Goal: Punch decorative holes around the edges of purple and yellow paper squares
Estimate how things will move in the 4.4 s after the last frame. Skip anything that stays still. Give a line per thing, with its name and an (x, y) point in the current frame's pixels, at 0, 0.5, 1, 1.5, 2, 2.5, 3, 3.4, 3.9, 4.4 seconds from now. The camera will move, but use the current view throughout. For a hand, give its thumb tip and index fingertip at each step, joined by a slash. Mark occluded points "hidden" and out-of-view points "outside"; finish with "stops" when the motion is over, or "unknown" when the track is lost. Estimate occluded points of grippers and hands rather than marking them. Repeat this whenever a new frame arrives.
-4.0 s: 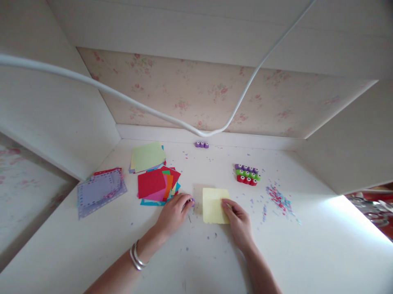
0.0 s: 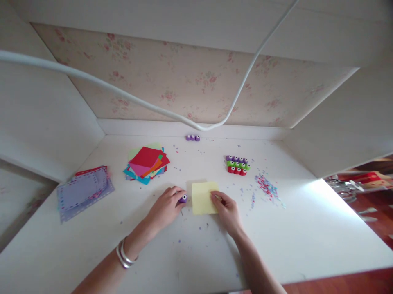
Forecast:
yellow paper square: (204, 198) (201, 197) (202, 197) (202, 196) (200, 199) (198, 197) (196, 191) stops
small purple craft punch: (183, 198) (183, 195) (184, 195) (185, 195) (185, 194) (184, 193) (183, 191) (183, 190) stops
left hand: (184, 203)/(189, 194) (185, 200)/(187, 190) (186, 200)/(188, 190) (184, 199)/(185, 191) (186, 197)/(186, 190) (183, 198)/(184, 189) (179, 197)/(180, 190) (179, 196)/(181, 189) (183, 189)/(186, 188) (185, 188)/(185, 192)
right hand: (213, 196)/(210, 194) (209, 196)/(206, 194) (209, 196)/(206, 195) (210, 197)/(207, 196) (207, 200)/(203, 200) (206, 202)/(200, 202) stops

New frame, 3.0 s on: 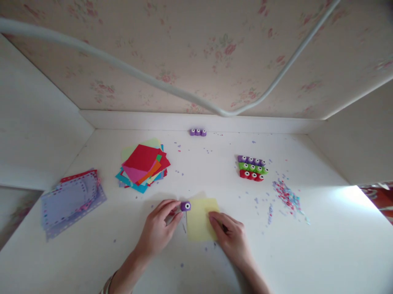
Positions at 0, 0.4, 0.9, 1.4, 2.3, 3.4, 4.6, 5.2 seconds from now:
yellow paper square: (202, 219) (200, 215) (200, 216) (201, 216) (202, 227) (190, 244) (190, 244) (193, 246)
small purple craft punch: (185, 207) (186, 206) (186, 205) (187, 205) (170, 206) (192, 220) (259, 159) (260, 158)
left hand: (180, 213)/(182, 204) (180, 211)/(182, 203) (185, 204)/(188, 201) (187, 201)/(187, 206) (169, 202)/(172, 206) (178, 235)/(181, 219) (181, 211)/(187, 208) (187, 142)/(195, 132)
right hand: (213, 220)/(207, 218) (212, 220)/(207, 219) (212, 221)/(206, 221) (212, 222)/(206, 221) (214, 220)/(208, 218) (194, 226)/(191, 218) (255, 164)/(253, 164) (210, 231)/(214, 203)

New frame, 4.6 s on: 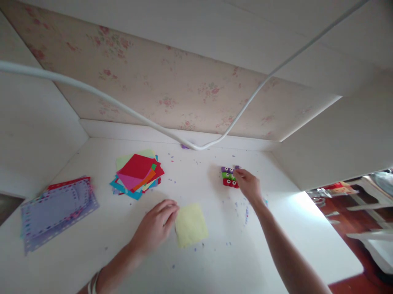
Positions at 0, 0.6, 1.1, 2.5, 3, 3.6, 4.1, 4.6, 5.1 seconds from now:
yellow paper square: (191, 225) (191, 229) (191, 234) (192, 211) (193, 209) (189, 211) (186, 212) stops
small purple craft punch: (184, 146) hidden hidden (173, 204) stops
left hand: (176, 211)/(181, 209) (180, 153)/(188, 145) (174, 155)/(180, 154) (171, 209)/(173, 200) (172, 210)/(174, 201) (173, 212)/(176, 201) (171, 212)/(174, 201) stops
right hand: (234, 173)/(233, 173) (199, 232)/(202, 207) (200, 231)/(200, 219) (196, 211)/(196, 206) (196, 210)/(196, 206) (192, 217)/(191, 208) (189, 219)/(185, 210) stops

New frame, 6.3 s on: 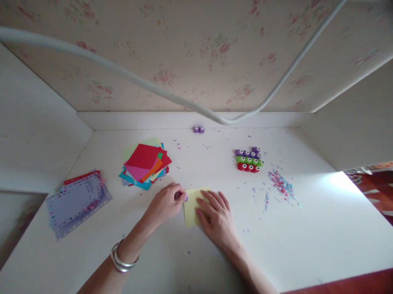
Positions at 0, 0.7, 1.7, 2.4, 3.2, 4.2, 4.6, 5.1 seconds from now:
yellow paper square: (197, 207) (197, 209) (200, 209) (200, 209) (200, 209) (200, 209) (208, 206) (210, 206)
small purple craft punch: (185, 198) (173, 211) (249, 159) (249, 147) stops
small purple craft punch: (202, 129) (202, 129) (202, 129) hidden hidden (188, 208) (185, 206) (182, 203)
left hand: (183, 194)/(184, 198) (171, 213)/(176, 203) (185, 227)/(191, 218) (184, 226)/(191, 217) (182, 223)/(191, 213) (183, 218)/(188, 208) (183, 215)/(186, 202) (181, 212)/(181, 201)
right hand: (200, 210)/(196, 201) (193, 216)/(187, 204) (247, 159)/(247, 156) (252, 148)/(248, 146) (200, 133)/(197, 130) (193, 214)/(189, 194) (211, 204)/(213, 188) (216, 200)/(219, 187)

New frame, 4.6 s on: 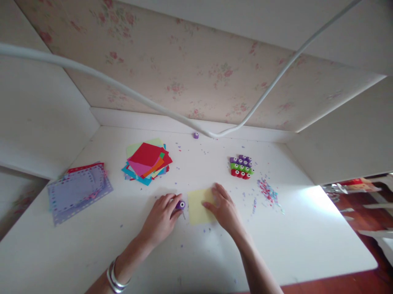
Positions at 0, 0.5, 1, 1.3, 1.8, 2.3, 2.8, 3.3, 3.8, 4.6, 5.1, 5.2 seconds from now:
yellow paper square: (202, 206) (205, 204) (201, 206) (201, 206) (201, 205) (201, 205) (201, 205) (199, 206) (195, 207) stops
small purple craft punch: (181, 205) (180, 200) (180, 201) (182, 202) (182, 203) (182, 203) (183, 204) (182, 204) (184, 202) (184, 197) stops
left hand: (181, 210)/(184, 198) (180, 205)/(180, 196) (180, 206)/(181, 198) (181, 207)/(181, 199) (181, 208)/(182, 199) (181, 208)/(183, 199) (180, 208)/(183, 199) (182, 210)/(183, 200) (181, 211)/(183, 202) (181, 211)/(183, 198) (185, 201)/(184, 204) (185, 201)/(184, 205)
right hand: (206, 203)/(209, 189) (212, 198)/(215, 188) (207, 196)/(210, 186) (207, 196)/(211, 186) (206, 197)/(210, 186) (207, 196)/(210, 186) (208, 195)/(211, 186) (203, 198)/(207, 188) (201, 211)/(200, 195) (199, 214)/(196, 201) stops

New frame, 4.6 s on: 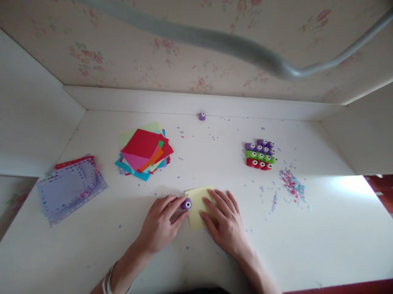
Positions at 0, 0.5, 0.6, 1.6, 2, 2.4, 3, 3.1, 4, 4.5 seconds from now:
small purple craft punch: (186, 204) (187, 203) (188, 204) (168, 211) (179, 229) (238, 181) (258, 144) stops
small purple craft punch: (202, 116) (202, 116) (202, 116) (202, 116) (202, 116) (202, 116) (202, 116) (202, 116) (191, 152) (179, 213)
left hand: (185, 212)/(186, 198) (188, 202)/(188, 203) (188, 201)/(187, 204) (166, 213)/(169, 202) (178, 220)/(183, 211) (181, 223)/(186, 212) (178, 220)/(184, 216) (178, 220)/(185, 216) (174, 220)/(179, 212) (178, 221)/(181, 208)
right hand: (206, 214)/(203, 200) (206, 214)/(203, 200) (206, 214)/(203, 200) (206, 215)/(201, 202) (186, 228)/(177, 218) (238, 168)/(235, 166) (255, 139)/(257, 141) (254, 133)/(257, 135) (194, 154)/(190, 145) (191, 214)/(187, 198)

